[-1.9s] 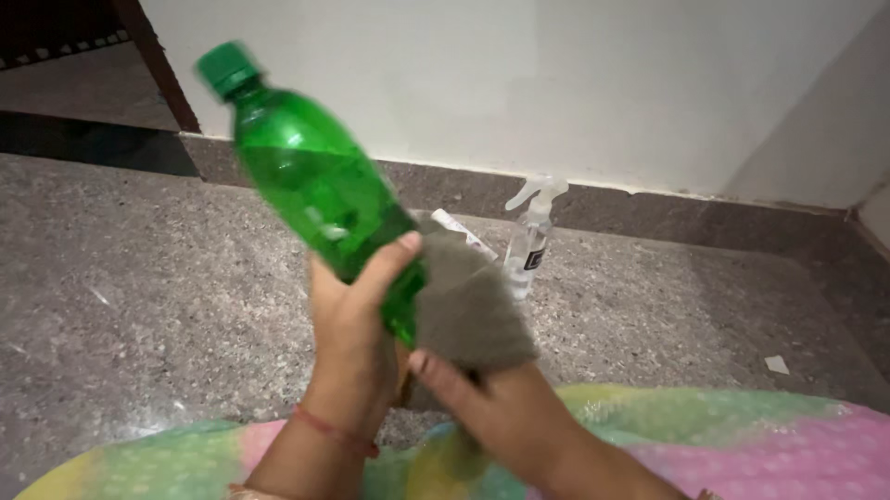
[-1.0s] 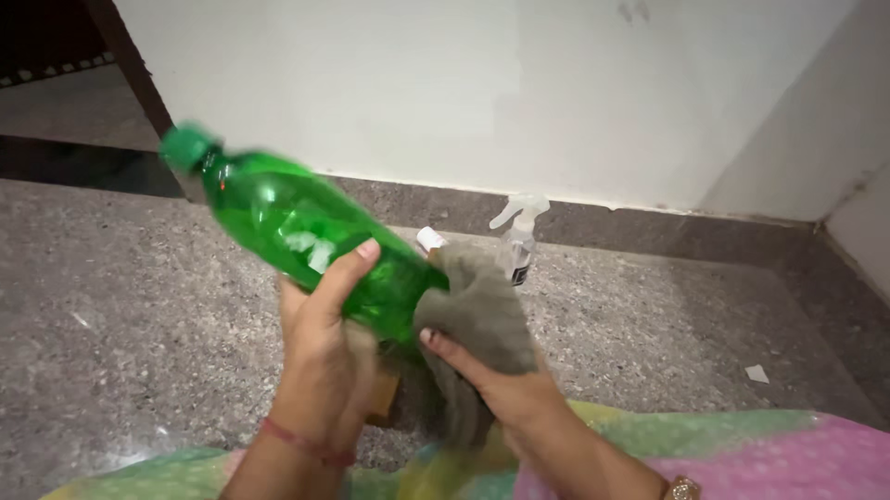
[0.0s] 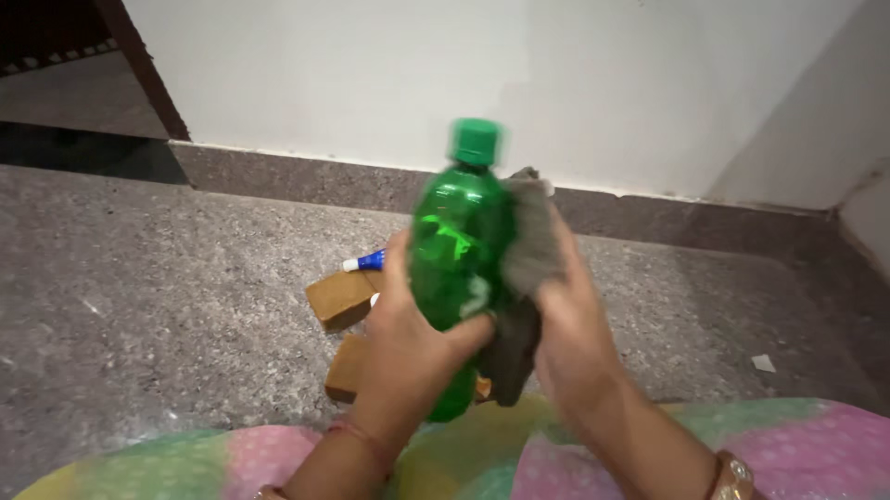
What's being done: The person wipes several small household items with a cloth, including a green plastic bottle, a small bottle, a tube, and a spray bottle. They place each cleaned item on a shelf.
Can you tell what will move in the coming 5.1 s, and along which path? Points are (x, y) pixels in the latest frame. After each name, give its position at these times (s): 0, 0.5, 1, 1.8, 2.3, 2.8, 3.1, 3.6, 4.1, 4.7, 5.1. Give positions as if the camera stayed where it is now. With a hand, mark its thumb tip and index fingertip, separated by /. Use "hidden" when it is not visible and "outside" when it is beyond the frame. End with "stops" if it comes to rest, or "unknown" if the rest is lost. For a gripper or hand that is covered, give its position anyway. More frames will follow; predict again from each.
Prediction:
green plastic bottle: (456, 271) (474, 290) (459, 298) (452, 275) (473, 295) (392, 267) (391, 254) (451, 258) (503, 300) (437, 257) (319, 248)
grey-green ribbed cloth: (523, 278) (545, 275) (515, 243) (499, 352) (528, 326) (495, 393) (472, 387) (494, 353) (582, 295) (494, 359) (487, 379)
left hand: (492, 317)/(422, 221) (500, 344)/(442, 241) (501, 325)/(452, 256) (475, 322)/(418, 226) (480, 351)/(439, 250) (386, 242)/(389, 209) (367, 236)/(360, 202) (482, 304)/(431, 241) (520, 366)/(479, 272) (475, 287)/(430, 237) (333, 242)/(321, 218)
right hand: (522, 238)/(525, 187) (539, 250)/(533, 173) (496, 280)/(450, 250) (507, 264)/(476, 263) (545, 232)/(534, 210) (462, 312)/(425, 311) (437, 351)/(429, 305) (508, 282)/(475, 265) (610, 201)/(548, 180) (500, 303)/(487, 270) (477, 304)/(436, 321)

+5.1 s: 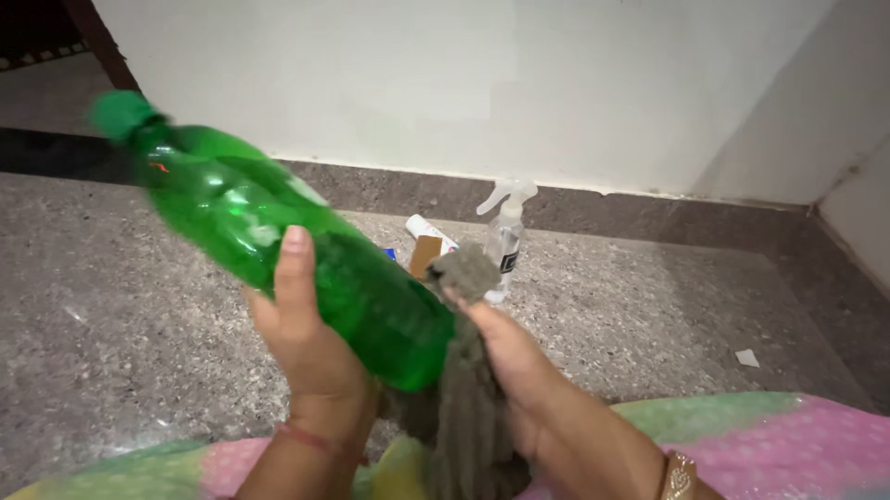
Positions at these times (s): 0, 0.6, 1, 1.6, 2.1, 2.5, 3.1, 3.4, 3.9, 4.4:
green plastic bottle: (285, 250) (349, 213) (513, 286) (506, 263) (471, 226) (395, 176) hidden hidden hidden hidden
grey-green ribbed cloth: (467, 378) (441, 388) (564, 297) (576, 277) (538, 284) (560, 188) hidden hidden hidden hidden
left hand: (297, 243)/(287, 219) (408, 267)/(306, 224) (500, 353)/(467, 250) (463, 353)/(437, 261) (461, 338)/(409, 245) (434, 301)/(380, 190) unknown
right hand: (454, 302)/(414, 321) (460, 316)/(431, 315) (579, 215)/(578, 200) (600, 173)/(582, 180) (552, 216)/(530, 207) (592, 102)/(569, 57) unknown

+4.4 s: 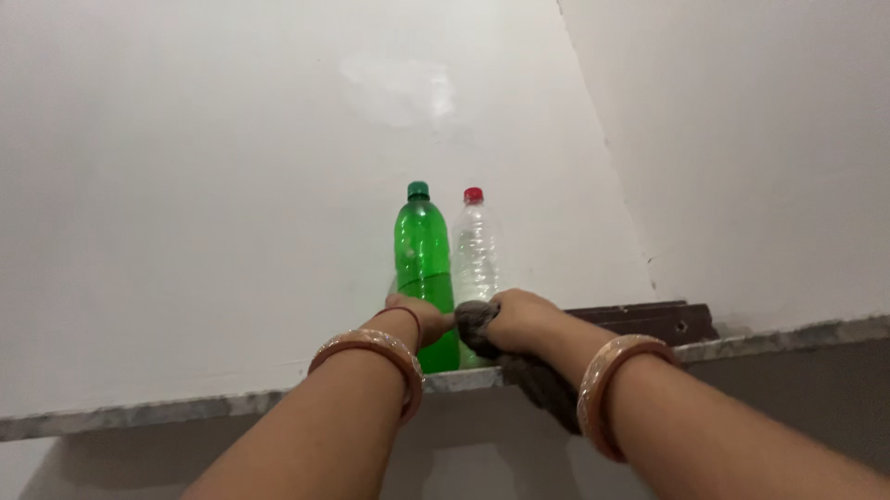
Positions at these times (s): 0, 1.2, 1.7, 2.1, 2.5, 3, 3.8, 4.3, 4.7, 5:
green plastic bottle: (424, 278) (430, 278) (426, 276) (419, 226) (419, 226) hidden hidden hidden hidden hidden
grey-green ribbed cloth: (517, 364) (521, 364) (491, 334) (520, 354) (493, 475) outside outside outside outside outside
left hand: (458, 325)/(407, 307) (439, 322)/(407, 304) (424, 307)/(407, 290) (404, 339)/(406, 323) (369, 397)/(372, 393) outside outside outside outside outside
right hand: (489, 331)/(491, 326) (508, 333)/(499, 323) (508, 335)/(523, 316) (515, 331)/(509, 293) (490, 433)/(494, 452) outside outside outside outside outside

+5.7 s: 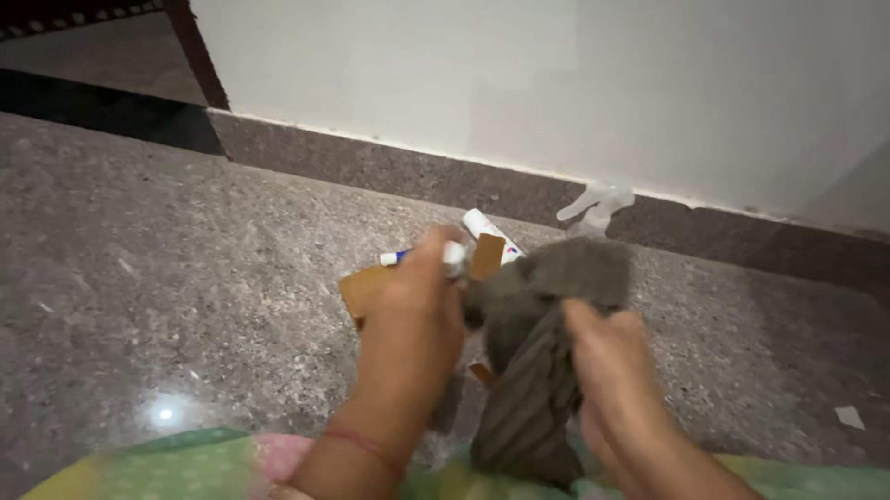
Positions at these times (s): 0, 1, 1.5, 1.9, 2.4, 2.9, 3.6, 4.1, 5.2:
grey-green ribbed cloth: (535, 347) (525, 361) (536, 347) (538, 295) (551, 341) (546, 311) (542, 318) (561, 350) (538, 351)
small white-capped bottle of brown liquid: (473, 285) (506, 282) (483, 271) (494, 286) (506, 304) (510, 322) (521, 326) (502, 293) (449, 279)
left hand: (458, 279)/(461, 223) (498, 273)/(492, 216) (472, 256)/(491, 254) (518, 323)/(508, 280) (499, 287)/(512, 293) (530, 337)/(510, 293) (519, 342)/(511, 286) (516, 283)/(505, 238) (456, 236)/(446, 194)
right hand: (567, 301)/(549, 312) (533, 288)/(488, 308) (562, 291)/(529, 291) (534, 293)/(514, 290) (570, 283)/(555, 295) (564, 272)/(541, 255) (538, 277)/(513, 269) (552, 265)/(515, 266) (538, 295)/(517, 273)

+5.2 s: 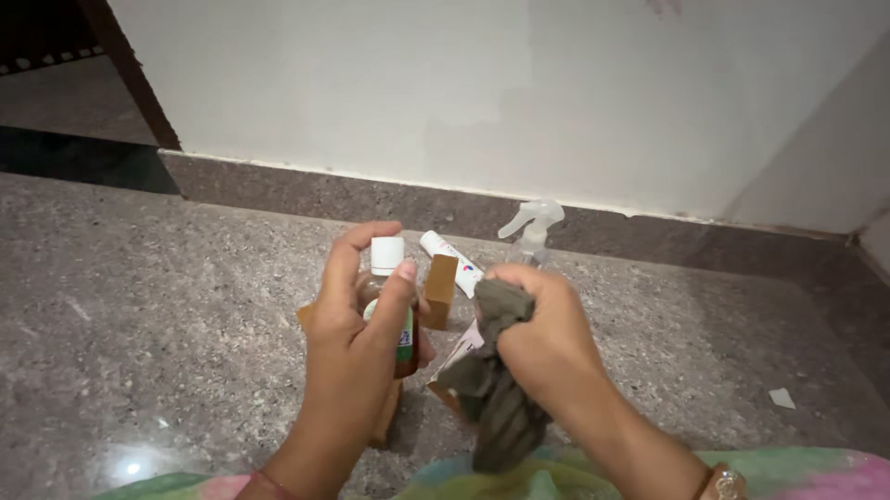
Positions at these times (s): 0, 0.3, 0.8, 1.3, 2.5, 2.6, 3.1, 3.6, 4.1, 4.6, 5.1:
grey-green ribbed cloth: (498, 372) (460, 331) (434, 386) (454, 385) (449, 367) (450, 366) (440, 361) (434, 361) (446, 360) (440, 356) (434, 361)
small white-capped bottle of brown liquid: (392, 312) (416, 311) (396, 303) (442, 285) (484, 263) (482, 257) (467, 250) (476, 251) (481, 250) (480, 247) (475, 257)
left hand: (407, 271)/(398, 233) (426, 289)/(419, 248) (382, 256)/(363, 229) (440, 246)/(404, 259) (481, 223)/(467, 209) (494, 214)/(464, 210) (475, 184)/(424, 197) (501, 176)/(429, 191) (494, 188)/(434, 209) (496, 217)/(501, 195) (476, 196)/(456, 188)
right hand: (495, 319)/(475, 299) (480, 279)/(480, 206) (450, 312)/(426, 282) (476, 265)/(454, 289) (509, 242)/(479, 267) (511, 244)/(477, 265) (497, 244)/(469, 278) (504, 241)/(473, 269) (518, 243)/(480, 273) (506, 238)/(471, 263) (503, 243)/(470, 270)

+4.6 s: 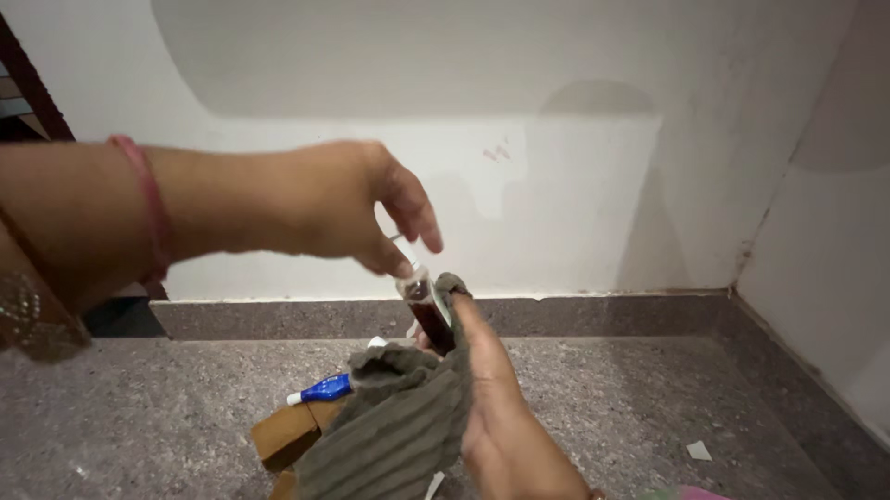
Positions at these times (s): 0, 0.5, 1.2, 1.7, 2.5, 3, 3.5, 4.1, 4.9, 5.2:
grey-green ribbed cloth: (398, 417) (393, 422) (396, 462) (389, 477) (388, 481) (382, 472) (386, 475) (378, 468) (381, 465) (389, 422)
small white-capped bottle of brown liquid: (426, 306) (423, 316) (423, 373) (411, 379) (411, 383) (416, 373) (409, 379) (409, 371) (414, 361) (405, 309)
left hand: (423, 273)/(432, 257) (408, 258)/(396, 254) (410, 349)/(418, 339) (399, 328)/(380, 340) (412, 332)/(390, 333) (392, 345)/(406, 339) (403, 342)/(410, 338) (395, 336)/(385, 324) (414, 299)/(389, 308) (395, 249)/(377, 265)
right hand: (456, 301)/(426, 325) (456, 306)/(426, 331) (448, 357)/(422, 373) (444, 365)/(422, 367) (443, 375)/(418, 379) (440, 363)/(413, 369) (442, 364)/(418, 364) (442, 356)/(417, 356) (450, 349)/(436, 344) (410, 351)/(425, 312)

